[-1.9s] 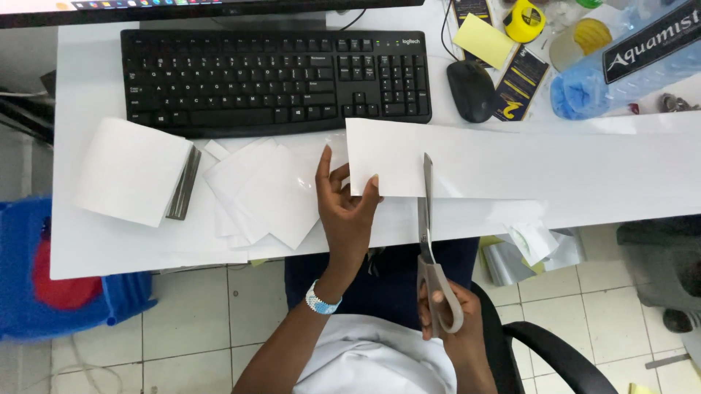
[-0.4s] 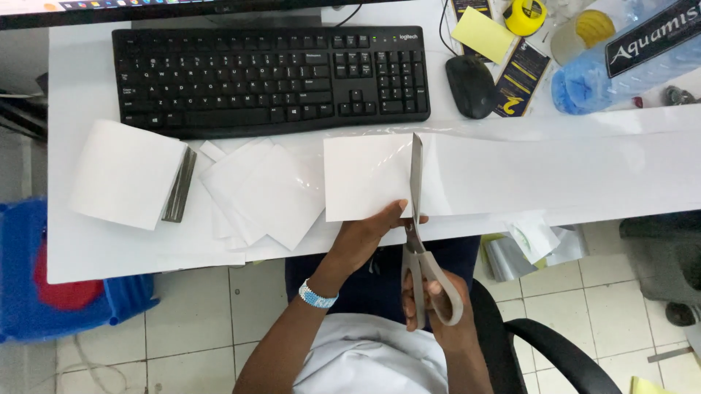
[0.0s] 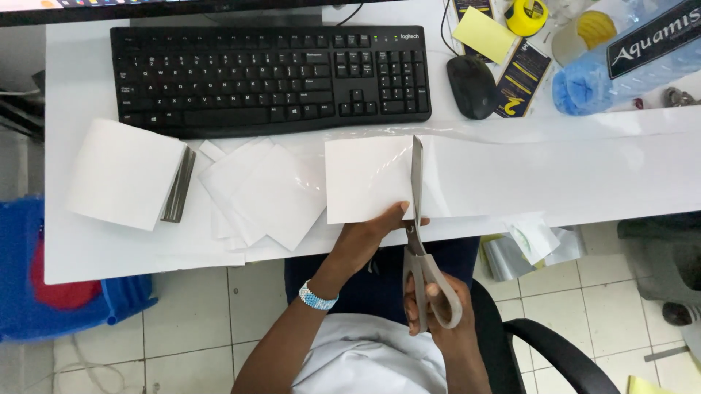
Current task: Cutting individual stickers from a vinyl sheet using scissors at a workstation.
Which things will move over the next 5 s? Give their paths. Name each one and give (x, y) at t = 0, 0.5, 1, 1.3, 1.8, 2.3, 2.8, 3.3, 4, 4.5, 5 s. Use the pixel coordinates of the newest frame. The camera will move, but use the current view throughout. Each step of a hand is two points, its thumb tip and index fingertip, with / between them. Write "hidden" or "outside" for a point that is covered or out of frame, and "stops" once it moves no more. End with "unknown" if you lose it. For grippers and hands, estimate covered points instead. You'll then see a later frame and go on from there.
grey-handled scissors: (416, 246) (417, 246) (417, 247) (417, 248) (419, 235) (417, 232) (423, 236) (466, 234) (488, 285) (493, 296) (484, 292)
long white vinyl strip: (520, 178) (522, 178) (526, 178) (526, 179) (537, 181) (570, 172) (570, 172) (570, 172) (577, 170) (583, 171) (567, 166)
square white vinyl sticker: hidden hidden hidden hidden hidden (367, 183) (322, 182) (298, 179) stops
left hand: (406, 205)/(419, 204) (404, 203)/(415, 197) (406, 202)/(416, 203) (406, 205)/(415, 200) (408, 206)/(415, 222) (403, 205)/(428, 211) (344, 182)/(370, 173) (435, 216)/(435, 185) (430, 202)/(448, 180) (434, 198)/(461, 177) (425, 191)/(454, 169)
right hand: (426, 284)/(407, 288) (423, 284)/(410, 291) (421, 285)/(409, 292) (427, 287)/(412, 295) (426, 273)/(410, 280) (419, 269)/(415, 277) (429, 275)/(420, 282) (481, 276)/(455, 279) (515, 325)/(483, 331) (511, 335)/(492, 345) (502, 326)/(475, 336)

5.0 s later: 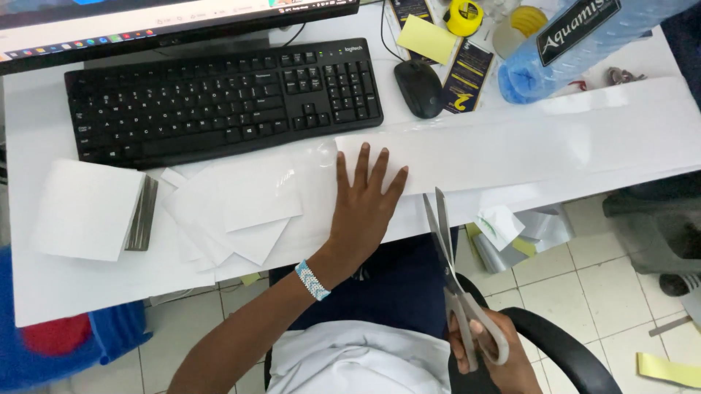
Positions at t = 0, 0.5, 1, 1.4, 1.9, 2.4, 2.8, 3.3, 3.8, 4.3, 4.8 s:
grey-handled scissors: (452, 285) (402, 264) (393, 262) (391, 261) (390, 259) (390, 262) (390, 263) (390, 264) (391, 266) (399, 264) (391, 268)
long white vinyl strip: (487, 153) (449, 167) (427, 165) (422, 165) (421, 165) (421, 166) (419, 166) (420, 166) (421, 166) (420, 163) (424, 168)
left hand: (382, 193)/(405, 169) (337, 211)/(357, 203) (335, 208)/(347, 201) (335, 208)/(347, 202) (335, 208)/(347, 202) (335, 207)/(346, 201) (334, 208)/(346, 202) (337, 208)/(346, 202) (335, 209)/(345, 202) (333, 205)/(275, 175) (370, 192)/(377, 182)
right hand: (470, 316)/(450, 329) (420, 302)/(399, 312) (410, 300)/(390, 309) (407, 296)/(386, 306) (407, 296)/(386, 305) (403, 299)/(386, 306) (403, 299)/(389, 307) (403, 298)/(389, 308) (402, 298)/(391, 308) (415, 302)/(401, 308) (412, 307)/(396, 314)

